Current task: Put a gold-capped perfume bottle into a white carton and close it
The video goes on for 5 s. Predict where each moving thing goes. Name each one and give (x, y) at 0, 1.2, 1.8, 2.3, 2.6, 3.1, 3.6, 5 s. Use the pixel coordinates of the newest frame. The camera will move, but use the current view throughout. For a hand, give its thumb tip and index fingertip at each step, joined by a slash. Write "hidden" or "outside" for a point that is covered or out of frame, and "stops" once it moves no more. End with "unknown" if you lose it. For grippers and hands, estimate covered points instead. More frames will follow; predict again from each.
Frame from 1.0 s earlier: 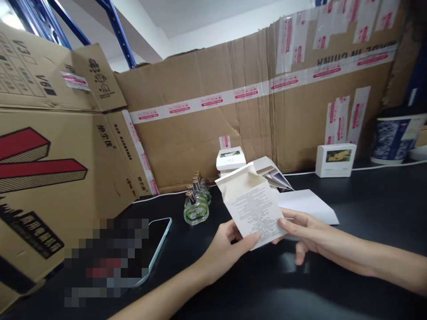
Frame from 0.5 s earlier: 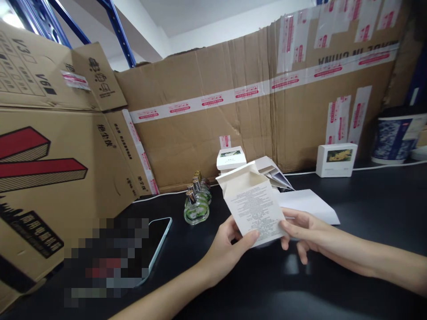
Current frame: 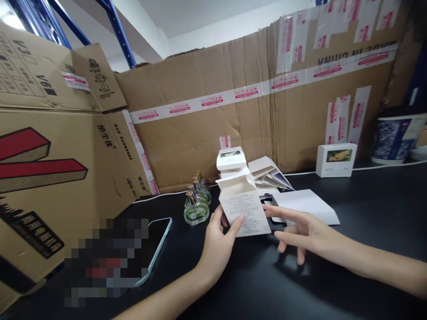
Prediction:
white perfume carton: (244, 210) (242, 205) (243, 212) (243, 210) (241, 210) (239, 209) (239, 209) (253, 212)
white folded cardboard insert: (307, 205) (307, 205) (307, 205) (307, 205) (307, 205) (290, 208) (292, 212) (309, 193)
left hand: (241, 215)/(232, 206) (231, 212)/(215, 204) (235, 217)/(223, 208) (234, 213)/(235, 208) (231, 214)/(220, 204) (237, 230)/(237, 228) (247, 243)/(246, 246) (241, 225)/(235, 205)
right hand: (272, 233)/(261, 206) (274, 236)/(269, 233) (275, 237)/(270, 236) (279, 245)/(260, 229) (278, 241)/(261, 227) (287, 225)/(276, 190) (303, 223)/(284, 194) (313, 169)/(290, 175)

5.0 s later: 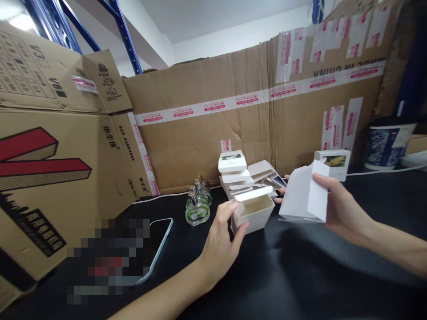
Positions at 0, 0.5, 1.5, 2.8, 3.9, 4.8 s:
white perfume carton: (254, 212) (256, 216) (262, 223) (265, 228) (265, 232) (272, 221)
white folded cardboard insert: (306, 194) (318, 202) (305, 204) (263, 206) (260, 212) (271, 211)
left hand: (242, 224)/(238, 204) (248, 230)/(250, 214) (252, 240)/(257, 235) (251, 239)/(241, 210) (254, 239)/(249, 225) (255, 242)/(269, 226)
right hand: (308, 172)/(288, 178) (317, 173)/(285, 179) (300, 203)/(283, 194) (283, 227)/(276, 190) (284, 231)/(271, 214) (284, 231)/(271, 205)

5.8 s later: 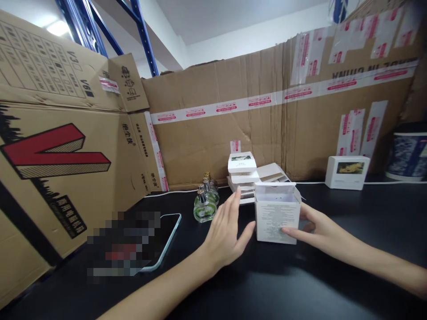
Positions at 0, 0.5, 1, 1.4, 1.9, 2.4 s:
white perfume carton: (277, 215) (329, 199) (315, 212) (300, 222) stops
silver-capped green perfume bottle: (204, 209) (204, 209) (204, 209) (210, 201) (214, 203) (215, 205)
left hand: (251, 223)/(242, 191) (220, 206)/(211, 190) (219, 210)/(211, 200) (221, 206)/(215, 196) (221, 202)/(204, 190) (226, 204)/(209, 189)
right hand: (283, 225)/(276, 207) (313, 208)/(295, 204) (301, 197)/(294, 211) (298, 198)/(285, 203) stops

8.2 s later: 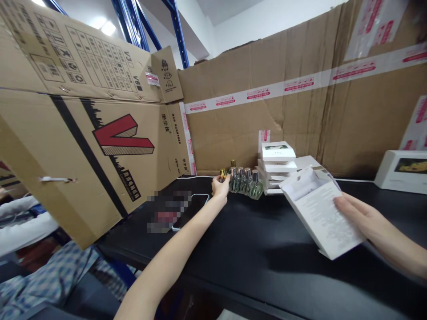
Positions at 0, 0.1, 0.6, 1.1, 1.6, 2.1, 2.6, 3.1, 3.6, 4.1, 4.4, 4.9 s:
white perfume carton: (323, 215) (319, 211) (305, 213) (307, 213) (305, 213) (306, 212) (307, 210) (304, 212) (305, 217) (304, 219) (305, 219) (302, 216)
gold-capped pink perfume bottle: (222, 180) (222, 179) (223, 181) (231, 180) (241, 178) (258, 193) (262, 196) (284, 190) (302, 199) (300, 197) (302, 200) (297, 206)
right hand: (330, 198)/(320, 202) (326, 200)/(317, 199) (313, 221)/(305, 203) (312, 225)/(304, 206) (311, 224)/(303, 208) (312, 225)/(306, 209) (315, 218)/(308, 202) (312, 219)/(308, 202) (309, 225)/(300, 203) (310, 225)/(302, 203) (311, 227)/(304, 206) (311, 223)/(305, 200)

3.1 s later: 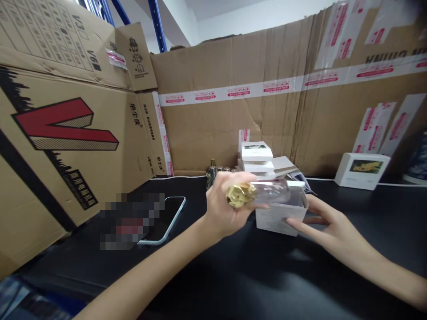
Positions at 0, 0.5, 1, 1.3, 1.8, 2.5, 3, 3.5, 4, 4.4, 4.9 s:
gold-capped pink perfume bottle: (262, 193) (279, 201) (278, 199) (279, 202) (275, 208) (279, 198) (278, 195) (278, 195) (278, 196) (279, 199) (280, 200)
left hand: (266, 201)/(254, 182) (285, 211)/(273, 189) (284, 208)/(273, 185) (287, 213)/(274, 193) (277, 208)/(273, 204) (262, 201)/(257, 182) (262, 200)/(257, 184) (261, 203)/(265, 193) (261, 204)/(262, 183) (265, 207)/(267, 191) (266, 207)/(274, 195)
right hand: (288, 221)/(284, 202) (285, 227)/(277, 204) (286, 226)/(279, 203) (287, 228)/(280, 207) (287, 225)/(281, 200) (296, 221)/(291, 195) (299, 213)/(296, 200) (303, 214)/(305, 196) (301, 213)/(297, 186) (302, 214)/(297, 194) (299, 215)/(290, 187)

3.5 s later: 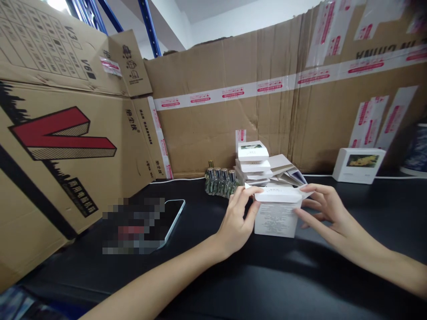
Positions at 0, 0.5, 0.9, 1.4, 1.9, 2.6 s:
white perfume carton: (276, 215) (276, 213) (275, 214) (276, 214) (280, 224) (277, 213)
left hand: (257, 202)/(261, 192) (258, 203)/(257, 183) (261, 206)/(262, 190) (263, 206)/(270, 195) (263, 206)/(271, 199) (264, 208)/(267, 197)
right hand: (298, 212)/(301, 194) (296, 211)/(293, 185) (297, 212)/(292, 192) (295, 213)/(285, 186) (296, 220)/(306, 184) (293, 212)/(288, 185)

